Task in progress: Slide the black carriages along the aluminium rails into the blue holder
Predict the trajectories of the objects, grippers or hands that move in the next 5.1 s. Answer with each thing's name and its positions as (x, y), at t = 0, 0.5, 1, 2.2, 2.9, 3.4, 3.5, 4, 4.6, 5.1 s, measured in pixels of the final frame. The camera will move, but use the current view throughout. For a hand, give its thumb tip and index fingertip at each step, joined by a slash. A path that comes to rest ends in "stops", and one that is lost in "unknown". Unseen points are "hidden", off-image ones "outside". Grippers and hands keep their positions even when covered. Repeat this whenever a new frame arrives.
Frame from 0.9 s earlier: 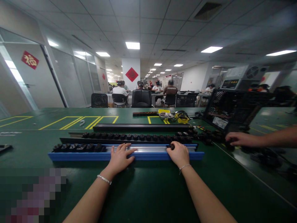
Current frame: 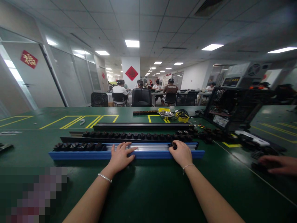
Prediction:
black carriage block: (175, 146) (177, 146) (178, 145) (181, 145) (184, 146) (185, 145) (185, 145) (187, 145) stops
right hand: (173, 147)/(172, 145) (175, 147)/(174, 145) (176, 147)/(175, 145) (180, 147)/(179, 144) (181, 147)/(181, 144) (183, 147)/(182, 144) (183, 147)/(183, 144) (184, 147)/(184, 144) stops

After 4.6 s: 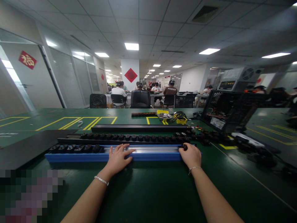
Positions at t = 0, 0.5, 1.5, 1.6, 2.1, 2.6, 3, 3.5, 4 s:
black carriage block: (185, 147) (186, 147) (188, 147) (188, 147) (190, 147) (191, 147) (194, 147) (195, 147) (196, 147)
right hand: (183, 149)/(183, 145) (183, 149)/(183, 146) (185, 148)/(185, 146) (185, 148)/(186, 146) (187, 148)/(188, 145) (188, 148)/(189, 145) (190, 148)/(191, 145) (191, 148)/(193, 145) (192, 148)/(194, 146)

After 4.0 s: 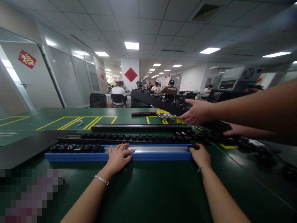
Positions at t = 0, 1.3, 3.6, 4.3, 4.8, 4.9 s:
black carriage block: (196, 147) (199, 148) (212, 151) stops
left hand: (130, 156)/(134, 151) (130, 156)/(134, 151) (129, 156)/(133, 152) (116, 147)/(115, 142) (106, 148)/(100, 143) (106, 147)/(100, 143)
right hand: (192, 148)/(194, 145) (193, 148)/(196, 146) (207, 149)/(208, 146) (189, 149)/(185, 146) stops

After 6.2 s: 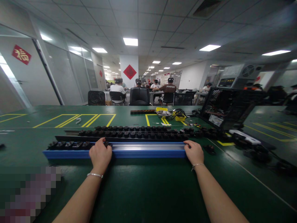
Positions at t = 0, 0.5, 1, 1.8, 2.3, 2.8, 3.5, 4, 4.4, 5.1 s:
black carriage block: (105, 144) (108, 144) (109, 145) (112, 145) (113, 145) (114, 145) (116, 145) (117, 145) (119, 146) (124, 145)
left hand: (107, 145)/(104, 139) (109, 145)/(106, 139) (111, 145)/(106, 138) (114, 146)/(109, 141) (117, 145)/(111, 141) (118, 146)/(113, 141) (120, 146)/(115, 141) (120, 146)/(116, 142) (121, 146)/(118, 142) (125, 147)/(121, 143)

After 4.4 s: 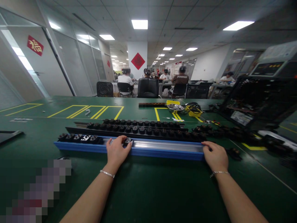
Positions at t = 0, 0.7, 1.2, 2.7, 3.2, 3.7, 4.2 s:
black carriage block: (128, 142) (133, 142) (135, 143) (139, 143) (140, 143) (141, 143) (143, 143)
left hand: (130, 143)/(127, 138) (134, 144)/(129, 139) (135, 144)/(130, 140) (138, 145)/(135, 145) (139, 145)/(136, 145) (139, 146)/(137, 146) (138, 146)/(138, 147)
right hand: (206, 147)/(201, 144) (206, 147)/(202, 144) (204, 147)/(201, 144) (175, 148)/(171, 145) (158, 157)/(153, 148) (156, 159)/(149, 148) (156, 159)/(149, 148)

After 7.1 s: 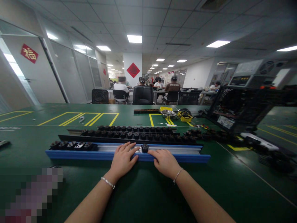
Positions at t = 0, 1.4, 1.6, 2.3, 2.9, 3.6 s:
black carriage block: (145, 148) (149, 148) (150, 148) stops
right hand: (155, 159)/(148, 152) (159, 159)/(152, 153) (160, 159)/(153, 153) (161, 159)/(153, 153) stops

